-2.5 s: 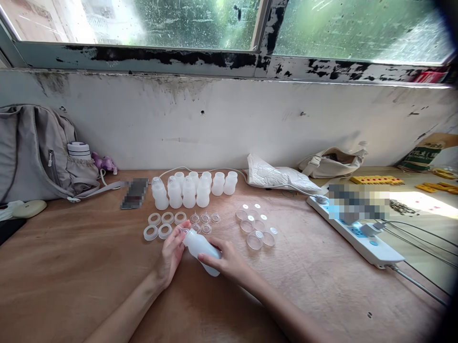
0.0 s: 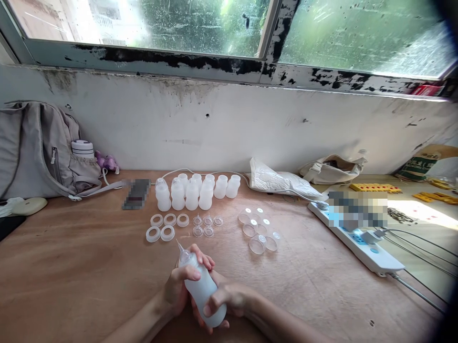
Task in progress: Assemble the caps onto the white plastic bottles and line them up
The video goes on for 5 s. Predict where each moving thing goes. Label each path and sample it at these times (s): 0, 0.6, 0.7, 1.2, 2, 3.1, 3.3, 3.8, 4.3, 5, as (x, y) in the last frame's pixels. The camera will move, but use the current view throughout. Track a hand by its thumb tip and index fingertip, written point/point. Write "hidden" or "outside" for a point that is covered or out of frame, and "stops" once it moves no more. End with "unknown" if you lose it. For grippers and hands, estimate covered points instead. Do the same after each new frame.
white plastic bottle: (204, 293) (202, 260) (201, 257) (193, 250) (194, 252) (200, 265) (200, 265) (204, 272) (207, 275) (210, 279)
white screw collar with clear teat: (187, 259) (204, 232) (203, 229) (200, 227) (217, 244) (222, 264) (222, 265) (227, 273) (230, 277) (233, 279)
clear dome cap: (257, 246) (257, 246) (257, 246) (257, 246) (228, 242) (230, 265) (230, 267) (240, 274) (242, 277) (242, 280)
left hand: (197, 278)/(200, 266) (204, 246)/(211, 241) (202, 245)/(209, 239) (193, 241)/(196, 230) (201, 247)/(198, 242) (206, 259)/(201, 256) (207, 259)/(201, 257) (210, 267)/(205, 263) (206, 252)/(205, 269) (204, 258)/(209, 272)
right hand: (206, 313)/(195, 298) (210, 245)/(198, 259) (216, 245)/(210, 256) (261, 248)/(256, 238) (230, 239)/(227, 242) (224, 249)/(214, 256) (224, 251)/(215, 257) (229, 241)/(222, 259) (229, 244)/(227, 262) (226, 250)/(227, 266)

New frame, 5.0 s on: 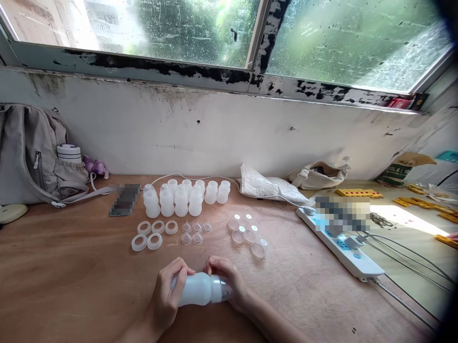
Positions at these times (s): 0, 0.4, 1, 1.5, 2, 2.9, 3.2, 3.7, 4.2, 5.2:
white plastic bottle: (193, 290) (189, 279) (195, 286) (193, 261) (205, 226) (208, 204) stops
white screw collar with clear teat: (216, 289) (211, 277) (218, 282) (209, 248) (222, 212) (211, 191) stops
clear dome cap: (226, 290) (222, 276) (227, 282) (216, 242) (230, 208) (212, 185) stops
white screw ring: (155, 241) (155, 241) (155, 241) (155, 241) (155, 241) (155, 240) (155, 240) (177, 246) (197, 247) (197, 250)
clear silicone teat: (198, 237) (198, 237) (198, 237) (198, 237) (198, 237) (198, 237) (198, 237) (206, 239) (202, 246) (198, 250)
left hand: (188, 267)/(193, 282) (185, 260)/(189, 270) (191, 268)/(194, 278) (199, 273)/(195, 252) (184, 256)/(184, 236) (163, 243)/(169, 231) (158, 242)/(164, 230) (183, 249)/(181, 238) (200, 252)/(199, 238) (192, 257)/(191, 243)
right hand: (211, 259)/(212, 274) (221, 243)/(212, 259) (219, 249)/(209, 266) (229, 233)/(217, 230) (219, 218)/(220, 209) (208, 199)/(213, 188) (206, 220)/(206, 213) (203, 241)/(202, 235) (212, 245)/(198, 238) (198, 253)/(197, 246)

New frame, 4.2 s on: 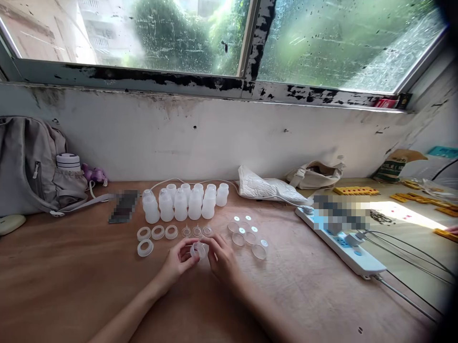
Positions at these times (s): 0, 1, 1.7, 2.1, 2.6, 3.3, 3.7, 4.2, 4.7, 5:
white screw ring: (197, 251) (197, 254) (195, 265) (195, 268) (194, 258) stops
clear silicone teat: (203, 250) (198, 254) (196, 266) (196, 269) (195, 260) stops
left hand: (200, 256)/(199, 241) (193, 261)/(191, 246) (195, 261)/(194, 261) (194, 262)/(193, 265) (194, 261)/(193, 254) (193, 262)/(194, 253) (192, 263)/(194, 254) (193, 261)/(193, 251) (191, 261)/(192, 257) (191, 262)/(192, 259)
right hand: (212, 248)/(198, 242) (198, 256)/(197, 250) (197, 258)/(195, 260) (195, 260)/(195, 265) (197, 260)/(195, 254) (196, 262)/(194, 255) (197, 263)/(194, 256) (197, 261)/(195, 254) (199, 261)/(195, 258) (199, 262)/(196, 260)

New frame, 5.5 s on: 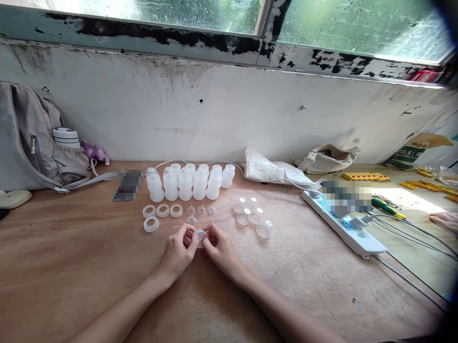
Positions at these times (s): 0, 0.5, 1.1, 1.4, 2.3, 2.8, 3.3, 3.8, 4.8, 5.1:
white screw ring: (200, 235) (200, 235) (200, 235) (201, 235) (199, 235) (196, 240) (193, 237) (193, 236) (190, 222) (192, 222)
clear silicone teat: (200, 237) (200, 237) (200, 236) (201, 236) (199, 236) (200, 236) (199, 233) (194, 234) (184, 221) (185, 221)
white plastic bottle: (228, 176) (228, 176) (228, 176) (228, 176) (228, 176) (228, 176) (228, 176) (228, 176) (211, 220) (207, 221)
left hand: (198, 236)/(197, 236) (198, 235)/(198, 234) (198, 240)/(198, 233) (197, 239)/(199, 234) (196, 238)/(197, 236) (193, 239)/(198, 234) (200, 237)/(201, 230) (198, 239)/(196, 231) (188, 224)/(187, 217) (188, 224)/(187, 217)
right hand: (205, 239)/(201, 237) (205, 237)/(202, 234) (202, 240)/(200, 233) (204, 240)/(200, 234) (202, 237)/(199, 235) (203, 230)/(202, 231) (204, 229)/(203, 232) (239, 180)/(237, 166) (217, 217)/(221, 204) (208, 233)/(212, 211)

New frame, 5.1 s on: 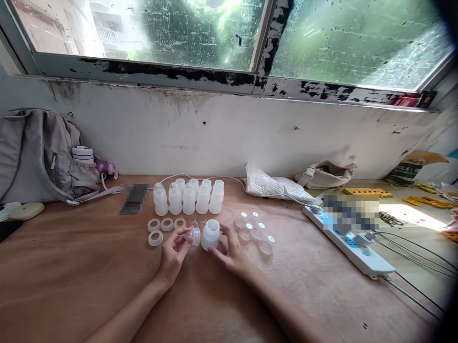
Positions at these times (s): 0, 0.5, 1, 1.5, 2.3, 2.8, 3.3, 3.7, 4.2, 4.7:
white screw ring: (196, 236) (196, 238) (193, 235) (189, 232) (192, 236) (192, 237) (192, 236) (194, 233) (193, 234) (183, 252)
clear silicone teat: (189, 235) (189, 238) (187, 235) (183, 232) (185, 235) (185, 234) (185, 232) (188, 229) (187, 231) (177, 245)
white plastic bottle: (210, 235) (207, 238) (209, 235) (211, 236) (212, 240) (210, 247) (210, 247) (211, 245) (210, 245) (198, 268)
left hand: (192, 238)/(191, 231) (193, 238)/(192, 232) (188, 233)/(191, 231) (184, 230)/(187, 228) (187, 232)/(189, 229) (185, 231)/(185, 223) (188, 232)/(184, 222) (188, 233)/(185, 222) (186, 230)/(186, 223) (197, 246)/(196, 244)
right hand: (212, 247)/(215, 226) (210, 249)/(211, 238) (213, 244)/(213, 232) (216, 244)/(219, 229) (216, 243)/(215, 232) (213, 240)/(211, 244) (215, 239)/(212, 244) (215, 238)/(212, 242) (214, 240)/(211, 240) (192, 286)/(197, 265)

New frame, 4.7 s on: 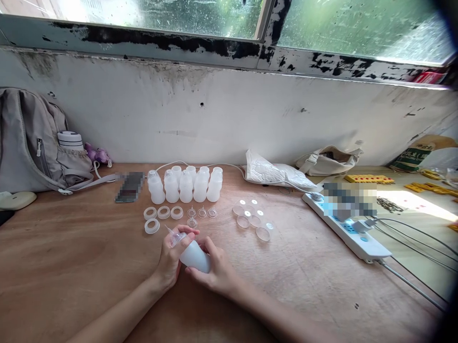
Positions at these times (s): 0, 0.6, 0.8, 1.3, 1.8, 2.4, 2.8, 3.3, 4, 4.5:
white screw ring: (178, 240) (188, 232) (185, 232) (178, 235) (172, 242) (174, 242) (190, 222) (190, 217) (196, 220) (207, 235)
clear silicone teat: (172, 233) (184, 225) (181, 225) (171, 230) (166, 235) (168, 234) (187, 214) (190, 208) (200, 211) (215, 230)
white plastic bottle: (195, 255) (198, 258) (198, 256) (198, 248) (194, 259) (196, 269) (198, 249) (190, 241) (186, 243) (188, 245)
clear dome cap: (264, 232) (264, 232) (264, 232) (264, 232) (264, 232) (264, 232) (264, 232) (264, 232) (259, 226) (222, 227)
left hand: (193, 235)/(192, 233) (184, 226)/(195, 223) (187, 228)/(195, 226) (188, 229)/(192, 223) (189, 242)/(188, 240) (188, 246)/(189, 244) (190, 228)/(198, 223) (188, 225)/(196, 224) (187, 227)/(195, 227) (197, 243)/(197, 228)
right hand: (188, 273)/(193, 252) (191, 259)/(190, 252) (191, 257)/(191, 252) (194, 262)/(198, 242) (190, 275)/(189, 258) (197, 275)/(191, 279) (203, 241)/(191, 248) (218, 238)/(218, 240) (259, 229)/(258, 222) (226, 217)/(226, 219)

